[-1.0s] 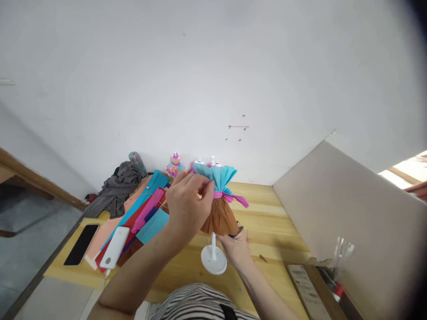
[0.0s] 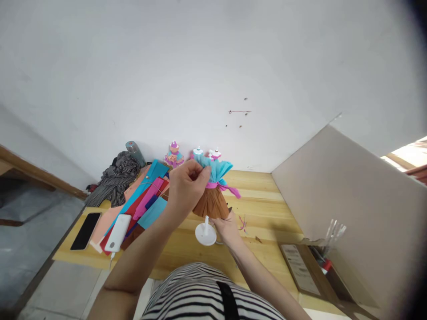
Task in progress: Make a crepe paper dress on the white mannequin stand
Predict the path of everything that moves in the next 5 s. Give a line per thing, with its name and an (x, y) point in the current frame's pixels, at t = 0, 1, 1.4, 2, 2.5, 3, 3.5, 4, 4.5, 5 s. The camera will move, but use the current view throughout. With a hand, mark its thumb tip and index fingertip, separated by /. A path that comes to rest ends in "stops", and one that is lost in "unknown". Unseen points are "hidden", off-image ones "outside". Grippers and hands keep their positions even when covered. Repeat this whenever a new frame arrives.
white mannequin stand with crepe paper dress: (211, 198) (227, 187) (226, 185) (222, 187) (226, 189) (227, 193) (229, 199) (218, 196) (212, 196) (208, 199)
small blue thread snips: (229, 212) (247, 202) (244, 202) (242, 204) (243, 209) (243, 213) (251, 214) (239, 218) (235, 217) (229, 219)
left hand: (210, 169)/(199, 183) (231, 206)/(219, 221) (230, 205)/(220, 218) (221, 200)/(212, 218) (214, 196)/(206, 213) (205, 203)/(199, 206) (219, 188)/(216, 189) (214, 178)/(210, 180) (205, 181)/(204, 181) (210, 192)/(203, 185)
right hand: (206, 215)/(213, 218) (217, 203)/(222, 206) (217, 203)/(221, 207) (215, 205)/(221, 212) (219, 207)/(226, 210) (220, 210)/(225, 211) (221, 215)/(224, 217) (216, 214)/(217, 218) (214, 213)/(219, 224) (212, 213)/(214, 221)

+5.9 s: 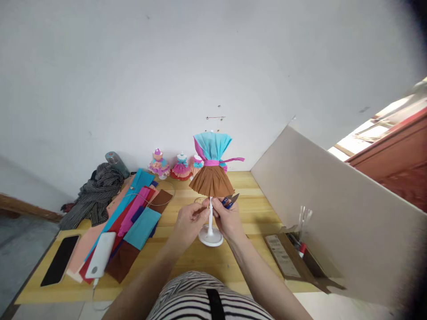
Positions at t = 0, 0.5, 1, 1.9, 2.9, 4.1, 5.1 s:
white mannequin stand with crepe paper dress: (211, 180) (175, 170) (185, 167) (189, 184) (190, 189) stops
small blue thread snips: (230, 202) (209, 222) (186, 243) (186, 243) (186, 243) (186, 243) hidden
left hand: (211, 210)/(214, 217) (186, 201)/(187, 215) (194, 200)/(195, 212) (191, 195)/(193, 198) (196, 200)/(193, 207) stops
right hand: (211, 199)/(209, 206) (187, 220)/(183, 216) (196, 212)/(189, 211) (185, 208)/(187, 221) (207, 194)/(199, 190) (202, 195)/(190, 198) (208, 193)/(196, 191)

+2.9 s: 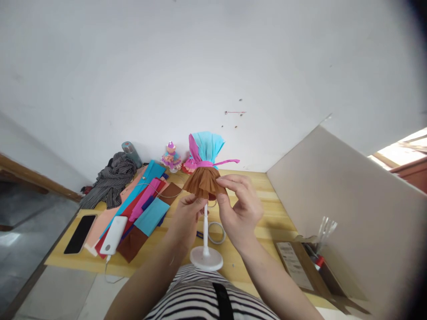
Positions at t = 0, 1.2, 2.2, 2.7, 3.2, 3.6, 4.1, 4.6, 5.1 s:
left hand: (211, 194)/(206, 202) (209, 192)/(210, 202) (209, 193)/(209, 201) (212, 194)/(211, 204) (214, 193)/(216, 197) (214, 195)/(216, 199) (212, 198)/(210, 206) (216, 198)/(218, 197) (217, 199)/(213, 206)
right hand: (223, 189)/(216, 185) (217, 190)/(206, 192) (224, 189)/(212, 185) (221, 192)/(213, 183) (223, 205)/(215, 195) (219, 202)/(214, 198) (224, 207)/(231, 191) (220, 199)/(218, 196) (219, 208)/(224, 196)

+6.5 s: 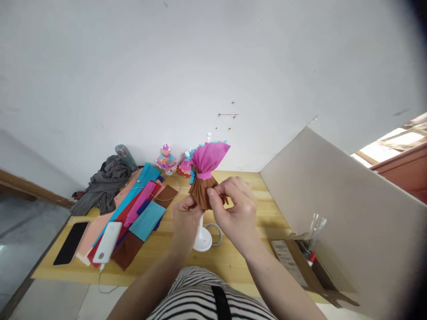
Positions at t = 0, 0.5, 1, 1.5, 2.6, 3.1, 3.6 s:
white mannequin stand with crepe paper dress: (204, 189) (201, 186) (206, 186) (208, 184) (215, 187) stops
left hand: (211, 200)/(209, 208) (208, 200)/(207, 204) (211, 200)/(205, 211) (212, 196)/(205, 208) (221, 201)/(211, 212) stops
right hand: (212, 187)/(217, 203) (211, 206)/(212, 218) (221, 210)/(215, 207) (232, 208)/(228, 207) (231, 200)/(228, 202) (235, 218)/(238, 210) (235, 208)/(233, 207)

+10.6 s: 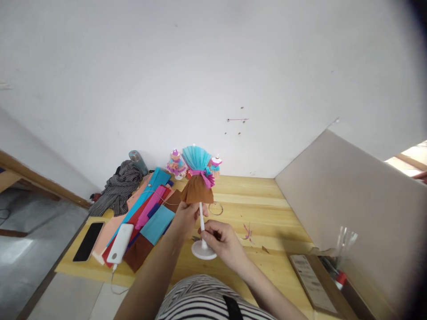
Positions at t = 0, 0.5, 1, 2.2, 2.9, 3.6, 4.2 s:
white mannequin stand with crepe paper dress: (199, 190) (201, 187) (196, 193) (201, 193) (210, 203) (205, 207) (201, 202)
left hand: (202, 197)/(201, 211) (173, 188)/(179, 194) (183, 195)/(185, 195) (194, 206)/(191, 201) (201, 200)/(200, 196) (192, 197)/(196, 201) (187, 191)/(190, 192)
right hand: (200, 232)/(206, 242) (207, 218)/(208, 224) (205, 219)/(205, 224) (204, 222)/(204, 228) (206, 227)/(205, 231) (208, 230)/(207, 239) (203, 226)/(202, 232)

